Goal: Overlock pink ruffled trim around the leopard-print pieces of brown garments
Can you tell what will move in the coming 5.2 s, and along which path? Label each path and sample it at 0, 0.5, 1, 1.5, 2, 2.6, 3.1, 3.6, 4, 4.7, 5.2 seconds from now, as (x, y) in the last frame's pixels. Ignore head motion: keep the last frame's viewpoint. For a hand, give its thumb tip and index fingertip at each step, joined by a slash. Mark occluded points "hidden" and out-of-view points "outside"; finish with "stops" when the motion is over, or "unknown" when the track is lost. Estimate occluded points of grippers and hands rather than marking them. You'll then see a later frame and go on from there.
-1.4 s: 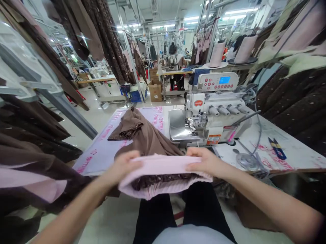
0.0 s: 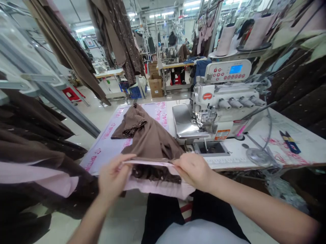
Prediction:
brown leopard-print garment with pink ruffled trim: (152, 150) (169, 144) (176, 137) (177, 139) (172, 128) (178, 138) (176, 149) (176, 150) (171, 145) (176, 143) (174, 131)
left hand: (130, 159)/(135, 154) (195, 122)/(193, 124) (194, 113)/(197, 113) (194, 115)/(193, 112) (197, 119)/(197, 121) (206, 179)/(199, 183) (209, 212)/(201, 219) (206, 212)/(203, 222) (191, 146)/(184, 144) (176, 129)/(175, 126) (174, 107)/(173, 107)
right hand: (174, 164)/(173, 168) (203, 157)/(199, 162) (206, 144)/(202, 148) (203, 145)/(201, 150) (204, 135)/(207, 144) (206, 144)/(207, 150) (203, 191)/(208, 199) (204, 192)/(204, 201) (206, 196)/(210, 213) (205, 184)/(214, 196) (200, 145)/(204, 153)

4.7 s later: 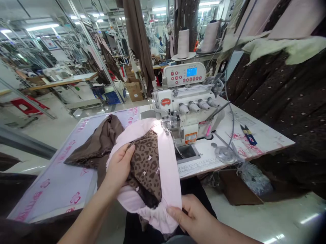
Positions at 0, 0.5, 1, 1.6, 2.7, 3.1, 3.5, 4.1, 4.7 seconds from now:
brown leopard-print garment with pink ruffled trim: (135, 163) (134, 148) (135, 159) (135, 173) (133, 162) (129, 149) (128, 153) (133, 167) (132, 173)
left hand: (135, 146)/(138, 140) (134, 118)/(135, 118) (170, 213)/(160, 226) (165, 197)/(167, 196) (131, 149)/(133, 145) (132, 128)/(127, 124) (163, 189)/(153, 202) (160, 173)/(154, 167) (131, 153)/(135, 151)
right hand: (169, 209)/(180, 222) (164, 159)/(171, 166) (165, 165)/(172, 172) (173, 239)/outside (170, 194)/(175, 204) (165, 155)/(174, 162) (165, 154)/(172, 161) (176, 233)/outside (171, 224)/(182, 241)

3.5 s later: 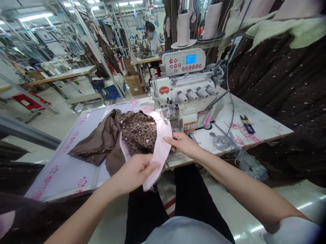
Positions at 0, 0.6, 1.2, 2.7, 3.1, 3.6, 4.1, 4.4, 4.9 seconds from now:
brown leopard-print garment with pink ruffled trim: (127, 139) (132, 153) (132, 157) (140, 163) (139, 165) (126, 165) (121, 160) (127, 157) (128, 151)
left hand: (160, 171)/(152, 183) (158, 158)/(153, 154) (130, 139)/(134, 139) (180, 232)/outside (160, 240)/outside (79, 148)/(77, 145) (154, 154)/(150, 154) (140, 141)/(141, 145) (131, 126)/(135, 126)
right hand: (163, 141)/(170, 148) (172, 205)/(178, 225) (167, 200)/(177, 214) (169, 208)/(181, 215) (171, 210)/(173, 217) (169, 220)/(174, 232) (164, 198)/(167, 213) (166, 200)/(172, 213) (166, 172)/(175, 188)

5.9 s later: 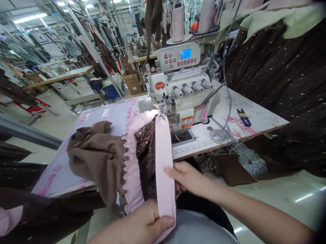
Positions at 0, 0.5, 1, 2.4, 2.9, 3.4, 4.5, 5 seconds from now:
brown leopard-print garment with pink ruffled trim: (127, 163) (127, 155) (126, 151) (122, 139) (119, 138) (120, 142) (126, 146) (123, 137)
left hand: (175, 219)/(162, 229) (147, 149)/(140, 142) (125, 136)/(131, 135) unknown
right hand: (164, 166)/(171, 179) (165, 182)/(172, 199) (163, 181)/(172, 199) (160, 131)/(168, 139) (159, 140)/(164, 152) (158, 132)/(164, 143) (164, 168)/(174, 188) (160, 140)/(169, 154)

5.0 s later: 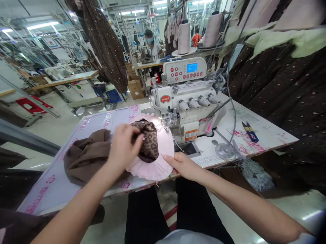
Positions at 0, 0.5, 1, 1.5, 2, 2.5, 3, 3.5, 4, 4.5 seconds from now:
brown leopard-print garment with pink ruffled trim: (125, 152) (131, 183) (126, 173) (129, 167) (126, 144) (129, 160) (122, 157) (121, 155) (111, 149) (103, 155)
dark blue thread snips: (250, 132) (250, 132) (250, 132) (250, 132) (250, 132) (250, 132) (250, 132) (250, 132) (255, 129) (260, 126)
left hand: (143, 138)/(142, 136) outside (153, 165)/(148, 165) (137, 146)/(135, 154) (134, 120)/(133, 123) (167, 183)/(159, 198) (138, 147)/(133, 154) (157, 162)/(164, 142) (140, 133)/(149, 130) (137, 150)/(142, 136)
right hand: (165, 157)/(173, 172) (168, 205)/(175, 219) (168, 227)/(176, 243) (171, 199)/(182, 215) (165, 151)/(173, 165) (165, 162)/(171, 175) (164, 164)/(170, 179) (164, 147)/(169, 159) (232, 130)/(234, 126) (255, 123)/(255, 132)

